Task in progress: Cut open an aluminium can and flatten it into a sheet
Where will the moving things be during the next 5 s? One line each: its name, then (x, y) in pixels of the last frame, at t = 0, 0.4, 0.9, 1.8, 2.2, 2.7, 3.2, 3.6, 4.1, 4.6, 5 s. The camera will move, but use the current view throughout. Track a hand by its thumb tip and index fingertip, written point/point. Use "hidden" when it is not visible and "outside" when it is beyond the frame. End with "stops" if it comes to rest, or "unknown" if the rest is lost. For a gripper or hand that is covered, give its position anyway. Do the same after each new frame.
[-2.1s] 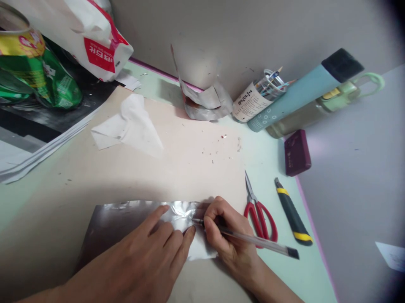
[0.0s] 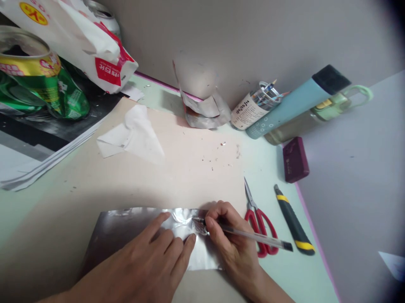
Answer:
clear pen with black ends: (243, 234) (242, 237) (243, 238) (244, 241) (244, 243) (244, 243) (245, 244) (244, 245) (252, 236) (245, 238) (241, 241)
right hand: (206, 216)/(210, 228) (205, 219)/(207, 229) (204, 218)/(207, 229) (204, 221)/(208, 233) (205, 222)/(211, 235) (203, 224)/(209, 236) (205, 223)/(211, 237) (203, 226)/(209, 238) (211, 218)/(213, 230) (207, 221)/(208, 228) (204, 223)/(206, 231)

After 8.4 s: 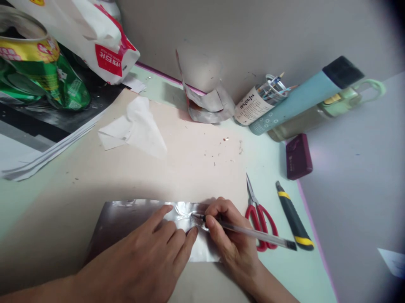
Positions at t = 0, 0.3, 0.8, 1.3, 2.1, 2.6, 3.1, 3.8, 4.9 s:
flattened aluminium sheet: (160, 228) (160, 229) (160, 228) (159, 228) (159, 228) (159, 228) (159, 229) (163, 227) (182, 235)
clear pen with black ends: (244, 231) (242, 233) (244, 234) (242, 236) (243, 237) (243, 232) (245, 229) (253, 219) (248, 255)
right hand: (207, 215)/(208, 223) (204, 215)/(206, 224) (205, 217)/(207, 226) (204, 219)/(207, 230) (205, 220)/(209, 231) (205, 216)/(207, 224) (206, 215)/(208, 225) (224, 207)/(218, 207) (226, 249)/(243, 211)

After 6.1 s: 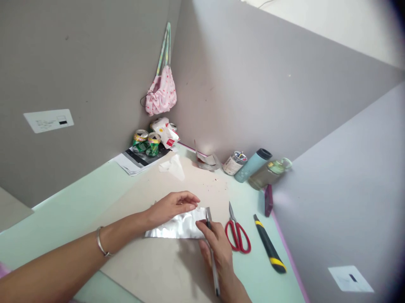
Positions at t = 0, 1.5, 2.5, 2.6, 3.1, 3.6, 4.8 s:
flattened aluminium sheet: (178, 225) (180, 223) (180, 223) (180, 223) (180, 223) (187, 218) (171, 226)
clear pen with black ends: (213, 251) (222, 221) (224, 222) (224, 221) (226, 221) (235, 224) (233, 221)
left hand: (196, 207)/(199, 203) (176, 172)/(178, 177) (172, 176)/(172, 174) (172, 176)/(173, 174) (171, 175)/(172, 176) (192, 222)/(200, 213) (203, 257)/(205, 243)
right hand: (204, 238)/(197, 223) (209, 223)/(214, 206) (216, 220)/(216, 208) (216, 219)/(217, 208) (218, 217)/(218, 207) (230, 216)/(225, 208) (217, 210)/(224, 221)

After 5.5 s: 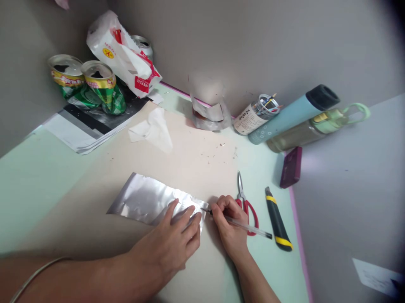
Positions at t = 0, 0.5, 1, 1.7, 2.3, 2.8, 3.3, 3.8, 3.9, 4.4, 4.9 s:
flattened aluminium sheet: (159, 205) (160, 203) (159, 203) (158, 201) (165, 193) (168, 192) (173, 188) stops
left hand: (188, 259)/(199, 229) (189, 261)/(200, 227) (189, 262)/(200, 227) (188, 260)/(200, 227) (188, 262)/(196, 236) (195, 270)/(202, 229) stops

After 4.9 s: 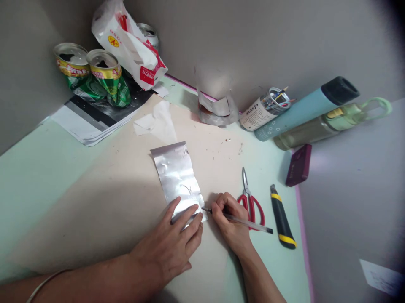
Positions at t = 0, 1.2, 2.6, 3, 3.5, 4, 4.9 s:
left hand: (196, 263)/(202, 227) (197, 262)/(202, 227) (198, 256)/(203, 222) stops

